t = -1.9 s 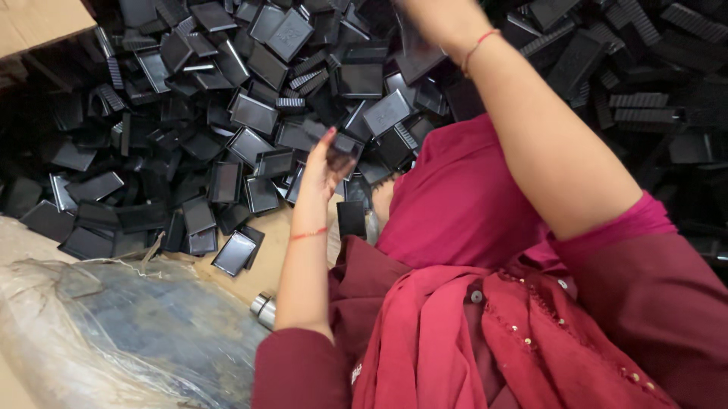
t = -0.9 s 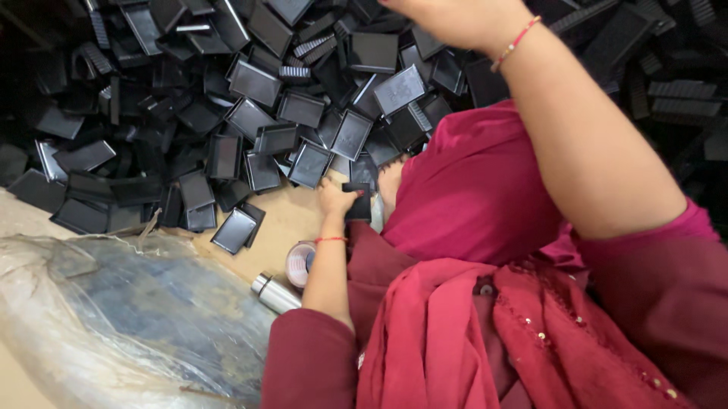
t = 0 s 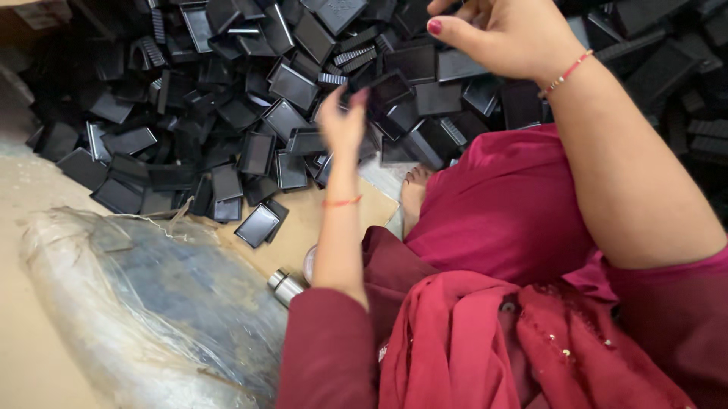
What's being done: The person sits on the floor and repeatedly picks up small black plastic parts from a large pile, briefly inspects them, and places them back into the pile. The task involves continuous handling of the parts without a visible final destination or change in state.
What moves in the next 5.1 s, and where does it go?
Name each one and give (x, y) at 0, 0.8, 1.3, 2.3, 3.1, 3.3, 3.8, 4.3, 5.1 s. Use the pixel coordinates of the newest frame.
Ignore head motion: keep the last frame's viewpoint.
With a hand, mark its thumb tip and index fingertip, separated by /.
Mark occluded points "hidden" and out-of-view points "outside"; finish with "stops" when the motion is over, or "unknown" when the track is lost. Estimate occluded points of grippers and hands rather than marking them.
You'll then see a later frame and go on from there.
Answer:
glossy black plastic tray: (257, 225) (287, 196) (305, 183) hidden hidden hidden hidden hidden hidden
black plastic cover: hidden hidden hidden hidden outside (407, 10) outside (388, 13) hidden
black plastic tray: hidden hidden hidden (399, 41) (378, 22) (385, 17) (383, 27) (370, 37) hidden
left hand: (362, 98)/(344, 89) (298, 193)/(284, 201) (315, 172)/(303, 174) (402, 68)/(386, 23) (349, 16)/outside (364, 17)/outside (386, 42)/outside (385, 56)/outside (347, 25)/(371, 14)
right hand: (434, 28)/(437, 15) (411, 62)/(396, 21) (406, 62)/(391, 19) unknown

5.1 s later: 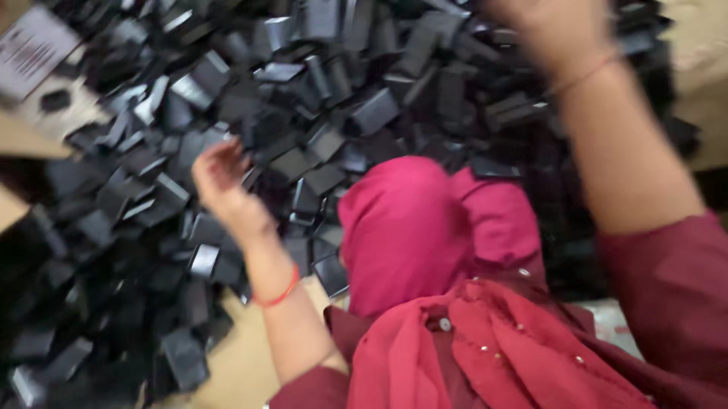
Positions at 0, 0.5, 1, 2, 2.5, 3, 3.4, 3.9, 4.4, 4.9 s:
ribbed black plastic cover: hidden hidden hidden hidden hidden (300, 105) (240, 119) (233, 137) (240, 175) (355, 63)
glossy black plastic tray: hidden hidden hidden hidden hidden (279, 285) (265, 181) (237, 172) (248, 188) (352, 83)
left hand: (207, 167)/(228, 148) (212, 210)/(218, 209) (316, 270)/(280, 266) (211, 261)/(214, 257) (242, 300)/(236, 309) (296, 254)/(277, 259) (266, 190)/(253, 175) (226, 174)/(215, 147) (226, 190)/(208, 169) (209, 213)/(236, 170)

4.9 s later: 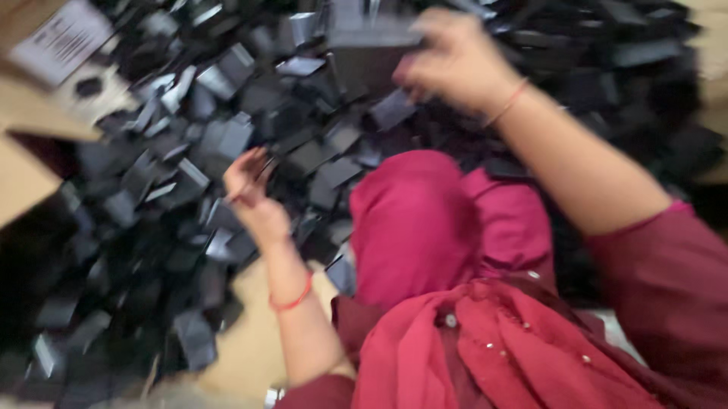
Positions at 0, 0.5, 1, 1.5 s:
shallow black plastic tray: (341, 275) (341, 275) (341, 275) (333, 260)
left hand: (227, 196)/(254, 157) (266, 224)/(262, 225) (345, 285)/(311, 293) (336, 256)/(332, 255)

